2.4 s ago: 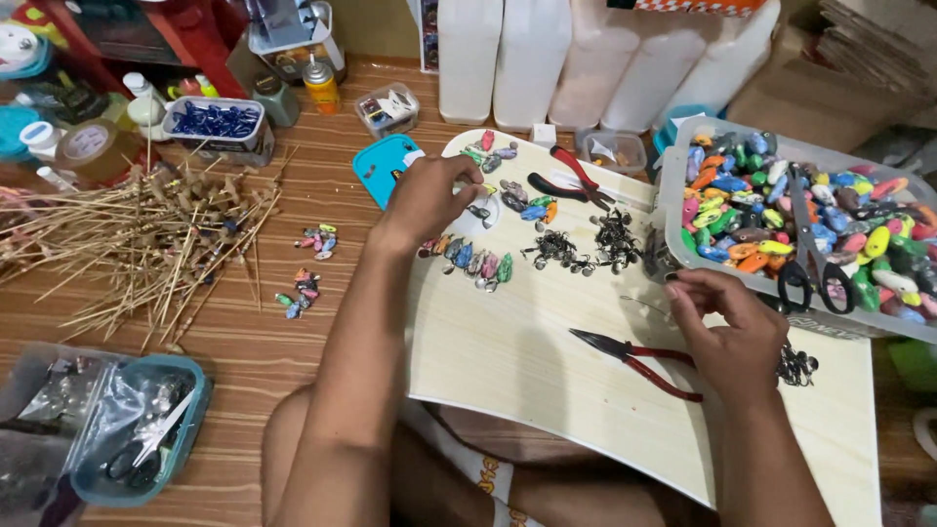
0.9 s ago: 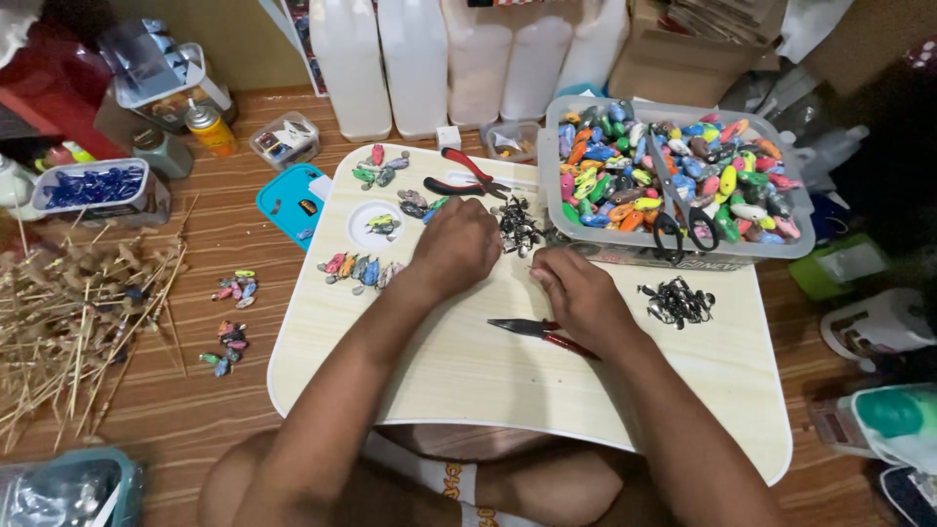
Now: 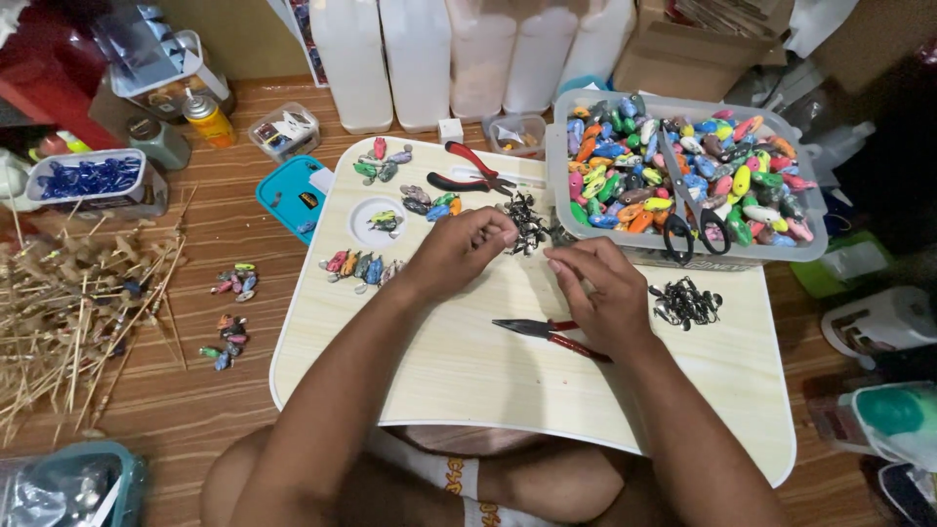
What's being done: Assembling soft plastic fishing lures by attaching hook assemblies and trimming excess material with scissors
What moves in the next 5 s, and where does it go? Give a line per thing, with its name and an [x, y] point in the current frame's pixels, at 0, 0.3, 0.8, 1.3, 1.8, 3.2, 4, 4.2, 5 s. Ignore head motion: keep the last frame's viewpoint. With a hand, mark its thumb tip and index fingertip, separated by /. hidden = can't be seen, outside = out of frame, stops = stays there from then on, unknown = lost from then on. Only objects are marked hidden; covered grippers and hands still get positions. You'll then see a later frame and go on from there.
wire and swivel assembly with spinner blade: [546, 258] [543, 258] [547, 262] [581, 254] [557, 256] [552, 270] [560, 255] stops
left hand: [511, 242]/[515, 237] [525, 257]/[535, 248] [534, 255]/[541, 239] [538, 247]/[541, 224] [540, 250]/[547, 233] [542, 259]/[550, 267] [549, 261]/[552, 256] [536, 244]/[537, 242] [528, 235]/[533, 218]
right hand: [556, 261]/[549, 254] [558, 258]/[552, 246] [556, 263]/[554, 258] [623, 258]/[613, 249] [613, 271]/[603, 267] [566, 267]/[566, 259] [577, 258]/[579, 250] [583, 253]/[585, 245] [579, 260]/[573, 253]

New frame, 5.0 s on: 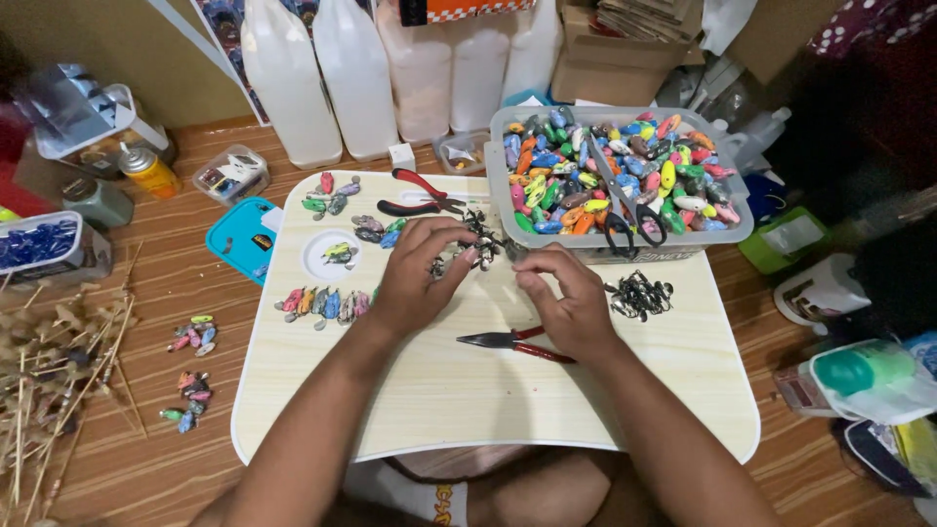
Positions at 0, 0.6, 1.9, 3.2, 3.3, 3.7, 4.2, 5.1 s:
wire and swivel assembly with spinner blade: [511, 268] [493, 281] [501, 277] [556, 286] [563, 293] [571, 310] [590, 317] [595, 313]
left hand: [472, 253]/[475, 236] [474, 253]/[476, 239] [473, 250]/[475, 238] [613, 183]/[629, 175] [632, 181]/[643, 180] [640, 188]/[641, 181] [661, 189]/[673, 174] [635, 173]/[653, 152]
right hand: [523, 271]/[517, 265] [507, 287]/[500, 281] [511, 283]/[510, 276] [571, 294]/[563, 288] [578, 298]/[569, 296] [586, 309]/[588, 315] [604, 316]/[615, 327] [615, 313]/[613, 320]

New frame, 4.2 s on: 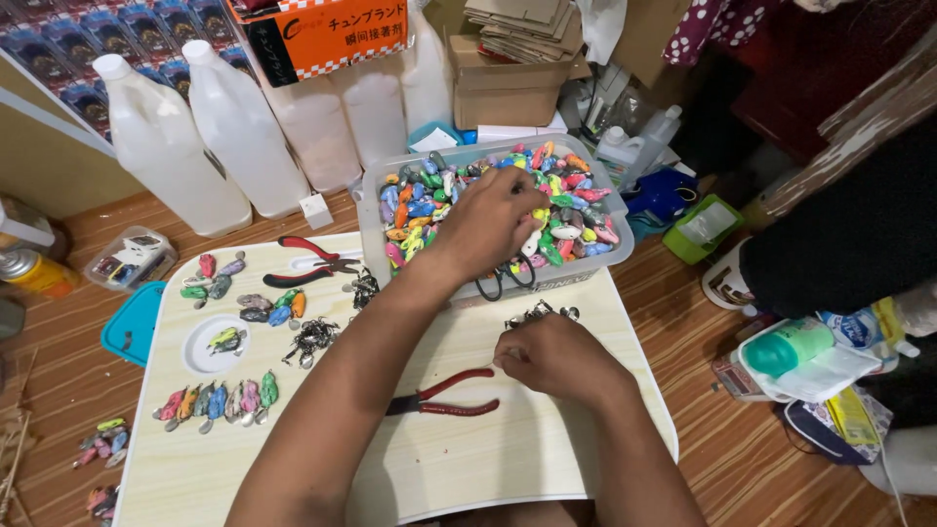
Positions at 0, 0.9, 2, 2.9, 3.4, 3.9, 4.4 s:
wire and swivel assembly with spinner blade: [490, 365] [495, 359] [584, 244] hidden hidden hidden hidden
left hand: [537, 223]/[546, 206] [506, 213]/[519, 190] [505, 219]/[513, 178] [506, 217]/[509, 175] [504, 214]/[506, 175] [506, 213]/[503, 170] [507, 213]/[511, 171]
right hand: [503, 361]/[516, 370] [514, 356]/[515, 363] [595, 251]/[590, 233] [605, 246]/[604, 222] [601, 247]/[599, 224] stops

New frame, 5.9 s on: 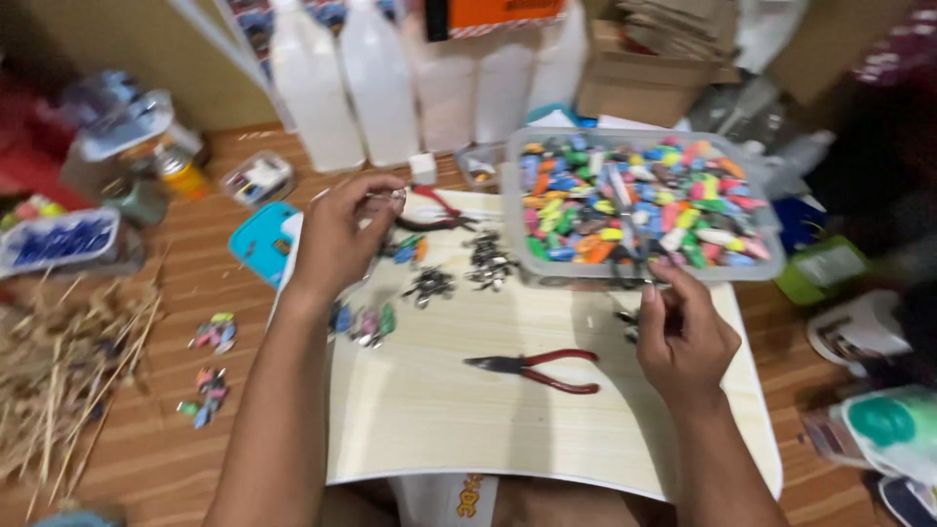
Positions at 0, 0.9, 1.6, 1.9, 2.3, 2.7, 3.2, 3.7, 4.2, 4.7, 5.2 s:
wire and swivel assembly with spinner blade: hidden [595, 299] [594, 299] [593, 297] [593, 296] [595, 293] [597, 293] [599, 293] [602, 327] [597, 303] [632, 322]
gray-brown soft lure body: [395, 195] [341, 260] [347, 258] [349, 257] [353, 256] [351, 245] [345, 247] [314, 188] [371, 184] hidden hidden
left hand: [398, 211]/[404, 185] [330, 254]/[338, 256] [329, 246]/[334, 262] [337, 242]/[336, 259] [342, 265]/[344, 260] [343, 251]/[342, 255] [335, 248]/[338, 241] [307, 197]/[308, 193] [364, 196]/[366, 189] [545, 226]/[550, 193] [603, 212]/[612, 204]
right hand: [654, 285]/[655, 266] [599, 309]/[602, 285] [597, 309]/[601, 287] [597, 311]/[601, 287] [598, 311]/[601, 287] [600, 310]/[604, 287] [601, 308]/[606, 285] [602, 305]/[606, 286] [603, 309]/[591, 301] [609, 312]/[597, 305] [643, 322]/[632, 318]

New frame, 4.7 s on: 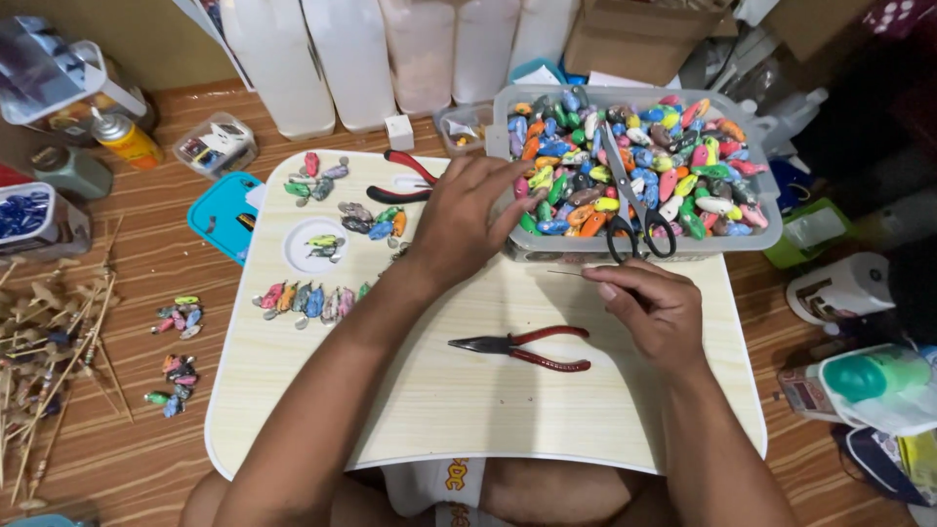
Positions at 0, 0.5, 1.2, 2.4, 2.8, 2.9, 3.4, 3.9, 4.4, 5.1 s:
black-handled scissors: [627, 198] [627, 198] [627, 198] [624, 190] [630, 203] [625, 213] [611, 225] [638, 193] [652, 245] [631, 357]
wire and swivel assembly with spinner blade: [589, 278] [622, 301] [641, 248] [539, 275] [504, 303] stops
blue soft lure body: hidden hidden hidden hidden hidden hidden [548, 229] [548, 229] [542, 257] [516, 298]
left hand: [531, 199]/[535, 163] [592, 181]/[602, 171] [584, 204]/[593, 178] [531, 266]/[535, 256] [499, 282]/[502, 274] [492, 281]/[497, 268] [480, 263]/[484, 235] [535, 225]/[528, 214] [526, 268]/[544, 235] [499, 299]/[521, 277]
right hand: [602, 288]/[589, 281] [637, 297]/[626, 293] [667, 251]/[655, 237] [636, 241]/[654, 235] [635, 251]/[657, 241] [643, 253]/[658, 241] [635, 250]/[654, 229] [659, 239]/[675, 221] [660, 258]/[664, 232] [615, 331]/[618, 328]

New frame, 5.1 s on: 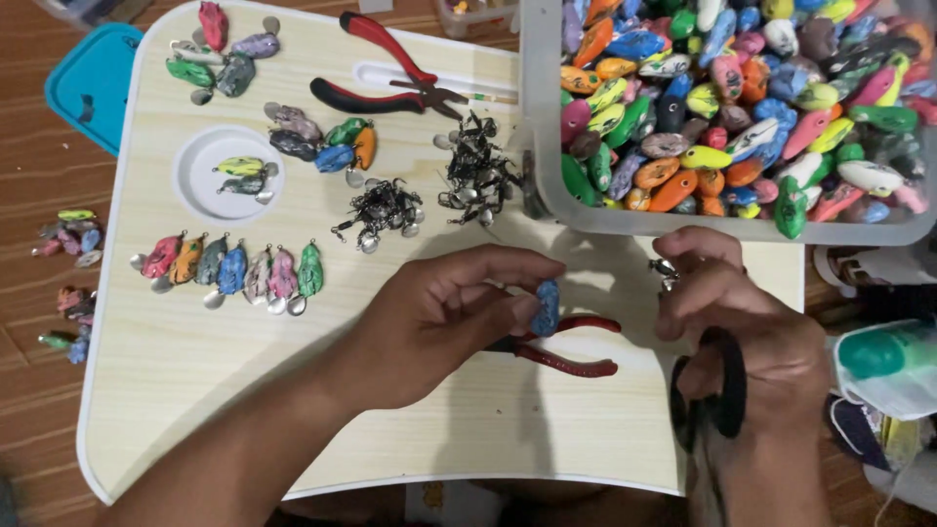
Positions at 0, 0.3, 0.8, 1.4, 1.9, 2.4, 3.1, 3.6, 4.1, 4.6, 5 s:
black-handled scissors: [707, 410] [696, 410] [696, 440] [700, 451] [692, 458] [760, 150] [770, 138] [804, 151] [812, 147] [803, 163] [762, 159]
blue soft lure body: [545, 307] [536, 290] [539, 284] [534, 291] [532, 295] [507, 265] [673, 165] hidden hidden hidden hidden
dark soft lure body: hidden hidden hidden hidden hidden hidden hidden hidden hidden [688, 162] [553, 225]
left hand: [518, 309]/[554, 272] [510, 296]/[542, 259] [515, 296]/[541, 249] [510, 302]/[539, 256] [508, 307]/[540, 263] [489, 292]/[508, 223] [658, 190]/[701, 120] [653, 129]/[666, 93] [636, 137]/[661, 119] [652, 162]/[708, 148] [551, 273]/[547, 177]
right hand: [704, 392]/[706, 381] [694, 376]/[688, 383] [688, 422]/[697, 410] [696, 424]/[688, 434] [701, 436]/[683, 437] [803, 213]/[826, 196] [788, 223]/[825, 195] [856, 232]/[916, 212] [859, 223]/[916, 205] [846, 237]/[900, 222] [796, 230]/[846, 211]

